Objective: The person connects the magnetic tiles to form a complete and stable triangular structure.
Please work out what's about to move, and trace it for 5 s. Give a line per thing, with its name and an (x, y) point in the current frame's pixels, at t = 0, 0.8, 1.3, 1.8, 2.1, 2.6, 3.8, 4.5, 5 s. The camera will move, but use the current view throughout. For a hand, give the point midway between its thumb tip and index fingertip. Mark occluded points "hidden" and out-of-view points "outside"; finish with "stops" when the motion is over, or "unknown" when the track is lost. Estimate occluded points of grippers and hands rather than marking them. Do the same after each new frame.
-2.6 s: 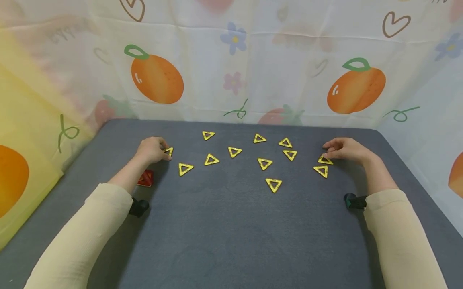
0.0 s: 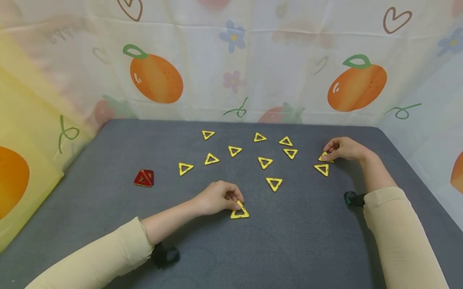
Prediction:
yellow and red triangular magnetic tile: (326, 158) (325, 158) (325, 158) (323, 155) (312, 148) (272, 163) (248, 207) stops
left hand: (238, 205) (232, 211) stops
right hand: (317, 155) (318, 155) (318, 155) (317, 151) (307, 146) (269, 162) (243, 207) (238, 210) (238, 213)

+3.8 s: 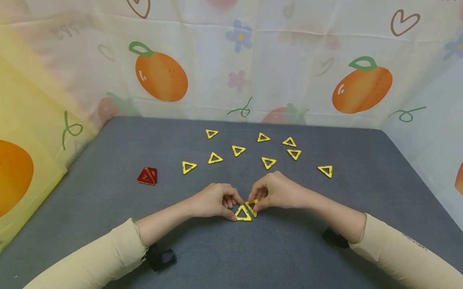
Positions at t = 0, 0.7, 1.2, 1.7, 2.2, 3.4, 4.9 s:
left hand: (235, 212) (234, 212) (234, 211) (234, 211) (233, 210) (188, 159) (185, 162)

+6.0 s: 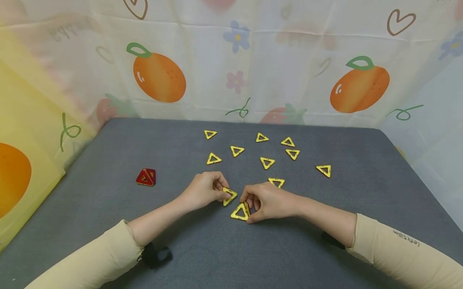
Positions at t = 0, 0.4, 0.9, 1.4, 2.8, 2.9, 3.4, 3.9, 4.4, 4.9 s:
yellow and red triangular magnetic tile: (229, 196) (232, 202) (233, 203) (234, 203) (238, 208) stops
left hand: (225, 193) (228, 199) (230, 202) (230, 203) (236, 211) (236, 211) (236, 211) (227, 198) (209, 165) (207, 153)

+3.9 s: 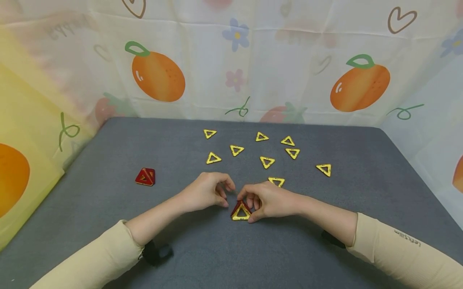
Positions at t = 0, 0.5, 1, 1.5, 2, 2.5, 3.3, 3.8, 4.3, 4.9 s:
yellow and red triangular magnetic tile: (213, 158) (213, 158) (214, 158) (214, 157) (213, 158) (211, 161) (229, 173) (237, 190) (242, 208) (241, 211)
left hand: (227, 198) (209, 164) (206, 152) (209, 154) (209, 156) (210, 157) (226, 174) (232, 188) (234, 205) (237, 208)

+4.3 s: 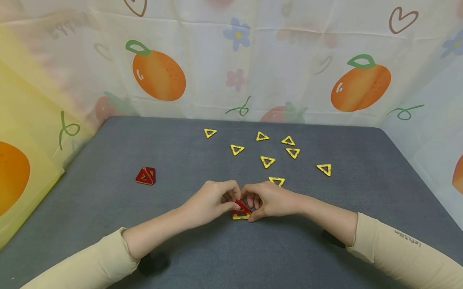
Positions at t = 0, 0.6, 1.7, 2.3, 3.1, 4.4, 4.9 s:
yellow and red triangular magnetic tile: (241, 215) (242, 215) (241, 215) (242, 215) (236, 209) (177, 174) (174, 181)
yellow and red triangular magnetic tile: (247, 209) (247, 209) (246, 209) (247, 209) (241, 202) (181, 167) (176, 174)
yellow and red triangular magnetic tile: (235, 211) (236, 212) (238, 209) (238, 209) (233, 203) (173, 168) (169, 175)
yellow and red triangular magnetic tile: (242, 207) (242, 211) (242, 210) (243, 210) (236, 204) (177, 170) (173, 177)
left hand: (235, 205) (237, 207) (234, 212) (234, 212) (228, 206) (171, 172) (166, 178)
right hand: (240, 211) (242, 213) (243, 214) (244, 214) (238, 208) (179, 172) (175, 177)

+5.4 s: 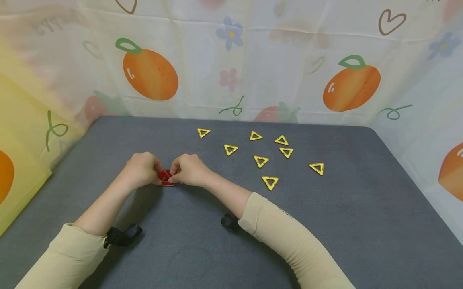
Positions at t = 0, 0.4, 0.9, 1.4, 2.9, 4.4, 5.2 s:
left hand: (158, 180) (158, 180) (161, 172) (175, 163) (202, 127) (199, 131) (196, 131)
right hand: (167, 179) (167, 179) (169, 173) (207, 152) (313, 167) stops

